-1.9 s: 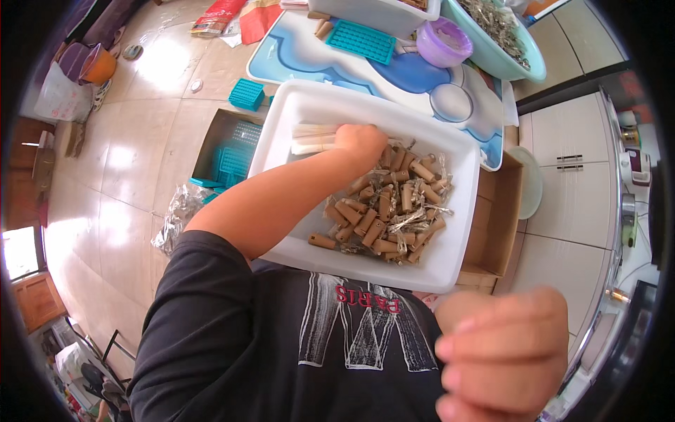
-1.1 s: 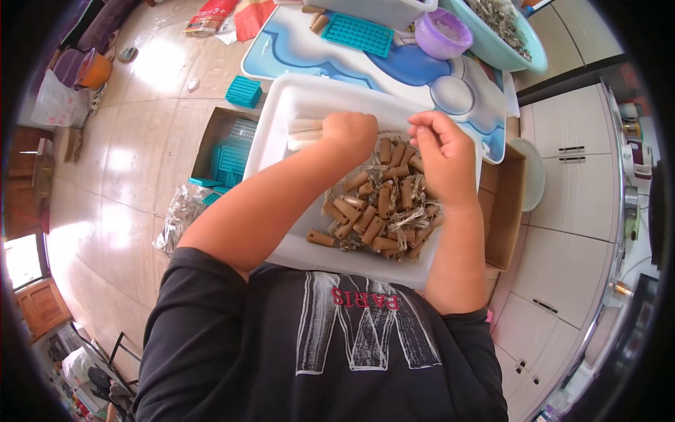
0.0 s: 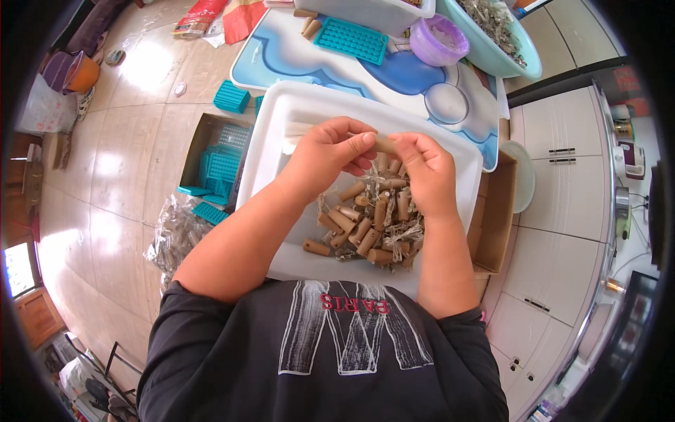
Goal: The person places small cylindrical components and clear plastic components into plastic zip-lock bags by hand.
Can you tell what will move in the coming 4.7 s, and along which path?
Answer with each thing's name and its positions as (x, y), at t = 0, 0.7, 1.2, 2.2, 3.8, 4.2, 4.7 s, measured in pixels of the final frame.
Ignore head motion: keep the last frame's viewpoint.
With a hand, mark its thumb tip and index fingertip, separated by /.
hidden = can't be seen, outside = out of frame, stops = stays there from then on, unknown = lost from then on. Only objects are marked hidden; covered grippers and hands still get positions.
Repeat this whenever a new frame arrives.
brown cylinder with string: (384, 143) (385, 134) (377, 140) (376, 137) (382, 144) (391, 143) (400, 133)
banded bundle of zip-lock bags: (298, 136) (298, 136) (298, 136) (298, 136) (298, 136) (298, 136) (318, 142)
left hand: (370, 135)/(373, 134) (363, 129)/(359, 112) (369, 145)/(371, 136) (371, 132)/(364, 127) (377, 153)/(372, 137) (379, 147)/(381, 135) (354, 120)/(359, 123)
right hand: (401, 141)/(395, 139) (422, 143)/(416, 148) (416, 140)/(409, 149) (415, 138)/(410, 142) (398, 155)/(399, 152) (400, 150)/(401, 141) (413, 138)/(410, 137)

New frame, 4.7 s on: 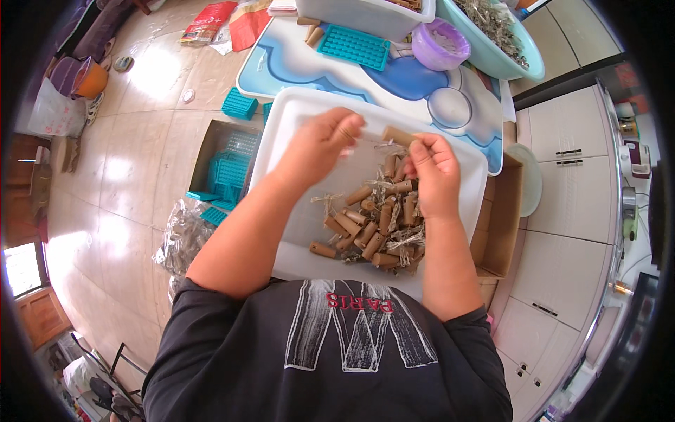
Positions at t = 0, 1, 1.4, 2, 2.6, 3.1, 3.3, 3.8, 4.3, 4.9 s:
brown cylinder with string: (401, 137) (417, 131) (416, 134) (422, 132) (404, 139) (384, 154) (384, 152) (373, 158) (374, 168) (380, 181)
small clear zip-lock bag: hidden hidden hidden (350, 140) (366, 150) (373, 173) (378, 170) (377, 152) (381, 164) (387, 174)
banded bundle of zip-lock bags: (318, 146) (346, 155) (311, 144) stops
left hand: (356, 126)/(361, 129) (306, 143)/(313, 140) (318, 122)/(319, 120) (348, 129)/(343, 133) (360, 137)/(353, 138) (376, 155)/(373, 156) (379, 152)/(378, 155) (373, 137)/(378, 138) (376, 140)/(380, 142) (389, 162)/(394, 158)
right hand: (414, 142)/(411, 140) (430, 136)/(428, 131) (428, 141)/(428, 130) (430, 144)/(435, 131) (414, 148)/(417, 139) (395, 158)/(393, 147) (397, 152)/(396, 148) (393, 150)/(395, 134) (394, 156)/(391, 147) (397, 146)/(401, 150)

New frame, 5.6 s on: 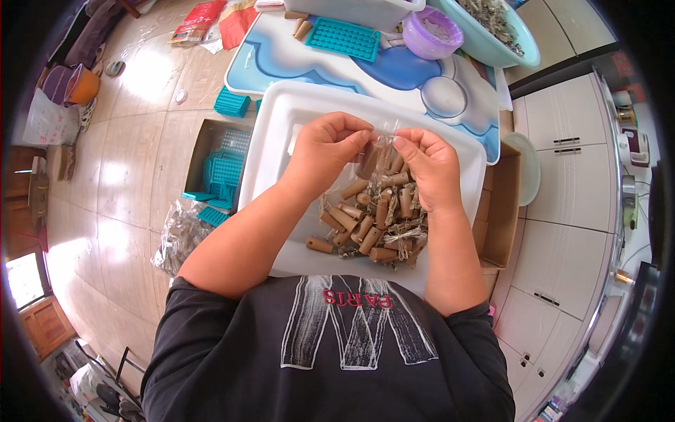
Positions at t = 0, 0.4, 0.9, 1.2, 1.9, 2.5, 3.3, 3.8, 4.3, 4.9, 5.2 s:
brown cylinder with string: (369, 160) (373, 160) (373, 163) (382, 131) (382, 143) (373, 142) (323, 191) (295, 220) stops
small clear zip-lock bag: (380, 151) (379, 155) (379, 158) (385, 140) (365, 151) (371, 144) (322, 194) (295, 224) stops
brown cylinder with string: hidden hidden hidden hidden hidden hidden hidden (352, 178) (397, 168) (378, 158) (390, 142)
left hand: (365, 133)/(369, 130) (363, 133)/(371, 130) (370, 139)/(370, 136) (375, 149)/(371, 125) (383, 159)/(381, 130) (376, 150)/(377, 131) (317, 194)/(318, 190) (372, 155)/(367, 154) (387, 162)/(388, 148) (370, 140)/(371, 149) (319, 121)/(321, 110)
right hand: (402, 136)/(398, 136) (403, 139)/(400, 140) (397, 135)/(392, 139) (413, 132)/(409, 135) (385, 158)/(386, 136) (379, 157)/(382, 139) (465, 127)/(447, 133) (378, 165)/(373, 146) (426, 131)/(418, 129) (394, 154)/(391, 146) (400, 150)/(399, 136)

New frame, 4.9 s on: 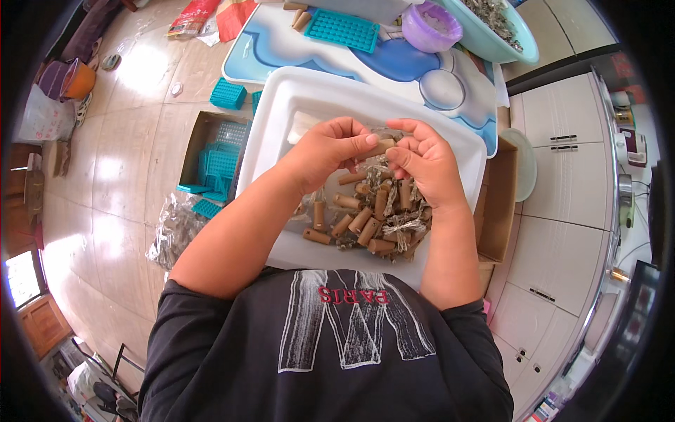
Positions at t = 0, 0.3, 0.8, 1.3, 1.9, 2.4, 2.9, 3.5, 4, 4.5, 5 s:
brown cylinder with string: (378, 148) (390, 132) (403, 134) (426, 122) (414, 116) (408, 119) (388, 131) (368, 144) (359, 150) (358, 140) (361, 142)
small clear zip-lock bag: hidden hidden hidden hidden (360, 129) (364, 138) (366, 134) (368, 150) (368, 151) stops
banded bundle of zip-lock bags: (305, 128) (305, 128) (344, 139) (349, 137) (349, 137) hidden hidden hidden hidden hidden hidden
left hand: (370, 129)/(371, 139) (319, 111)/(321, 99) (334, 135)/(316, 125) (308, 122)/(306, 119) (350, 129)/(341, 134) (354, 140)/(347, 140) (353, 140)/(348, 140) (371, 152)/(368, 143) (372, 139)/(370, 140) (368, 145)/(368, 134) (367, 146)/(377, 139)
right hand: (394, 143)/(391, 136) (400, 141)/(399, 126) (414, 146)/(419, 125) (436, 133)/(430, 118) (430, 127)/(431, 112) (419, 133)/(425, 115) (404, 141)/(407, 126) (382, 147)/(381, 138) (381, 148)/(381, 143) (401, 136)/(389, 131) (402, 141)/(390, 137)

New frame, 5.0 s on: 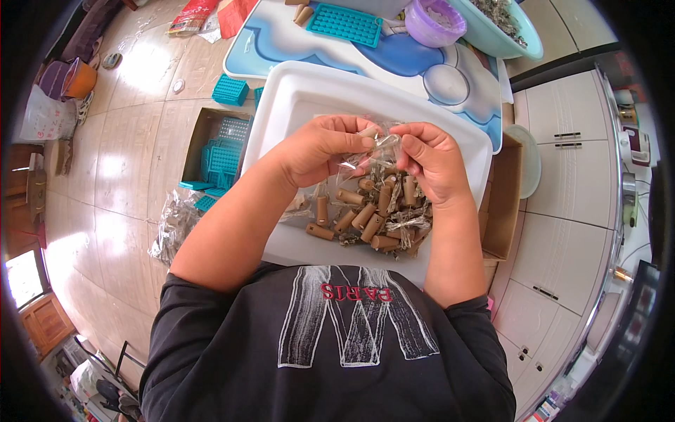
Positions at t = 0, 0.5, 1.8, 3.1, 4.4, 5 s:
brown cylinder with string: (364, 137) (363, 136) (366, 137) (368, 145) (370, 143) (375, 150)
small clear zip-lock bag: (369, 151) (367, 150) (372, 140) (374, 141) (380, 139) (378, 145)
left hand: (370, 141)/(380, 134) (371, 139)/(380, 134) (364, 119)/(373, 119) (372, 119)/(375, 121) (363, 117)/(370, 114) (360, 123)/(367, 122)
right hand: (405, 136)/(393, 132) (398, 139)/(390, 130) (390, 135)/(388, 130) (389, 136)/(390, 125) (434, 117)/(421, 119) (406, 128)/(401, 128)

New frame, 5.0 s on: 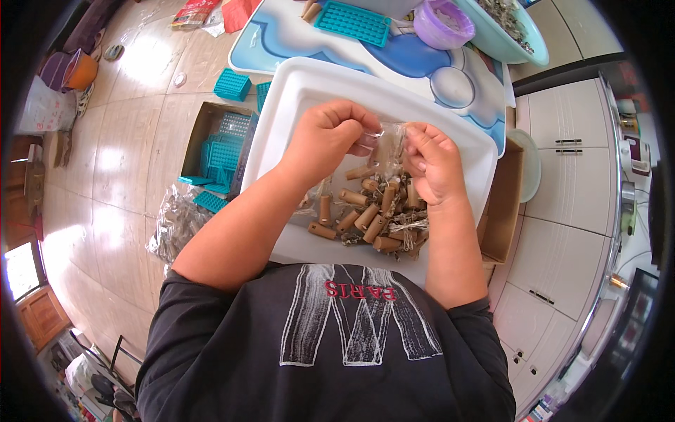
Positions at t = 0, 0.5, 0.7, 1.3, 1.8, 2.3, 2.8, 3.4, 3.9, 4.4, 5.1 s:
brown cylinder with string: (382, 150) (348, 160) (336, 165) (303, 176) stops
small clear zip-lock bag: (387, 146) (356, 158) (344, 163) (309, 179) stops
brown cylinder with string: (360, 173) (360, 173) (360, 173) (364, 168) (368, 164) (395, 146) (394, 133) (416, 121) (431, 116) (437, 112) (401, 132)
small clear zip-lock bag: hidden hidden hidden hidden hidden hidden hidden hidden hidden (365, 109) (385, 125)
left hand: (367, 123)/(374, 121) (327, 130)/(331, 122) (322, 142)/(330, 139) (346, 148)/(347, 151) (361, 128)/(361, 130) (389, 162)/(388, 140) (380, 129)/(383, 120) (337, 110)/(325, 98) (332, 128)/(328, 127) (347, 111)/(346, 112) (372, 132)/(367, 130)
right hand: (412, 129)/(408, 129) (426, 116)/(422, 122) (436, 115)/(430, 118) (395, 138)/(394, 137) (395, 141)/(394, 133) (429, 126)/(423, 129) (407, 147)/(408, 147) (421, 130)/(421, 116) (448, 126)/(433, 118) (450, 123)/(438, 114) (412, 140)/(415, 123)

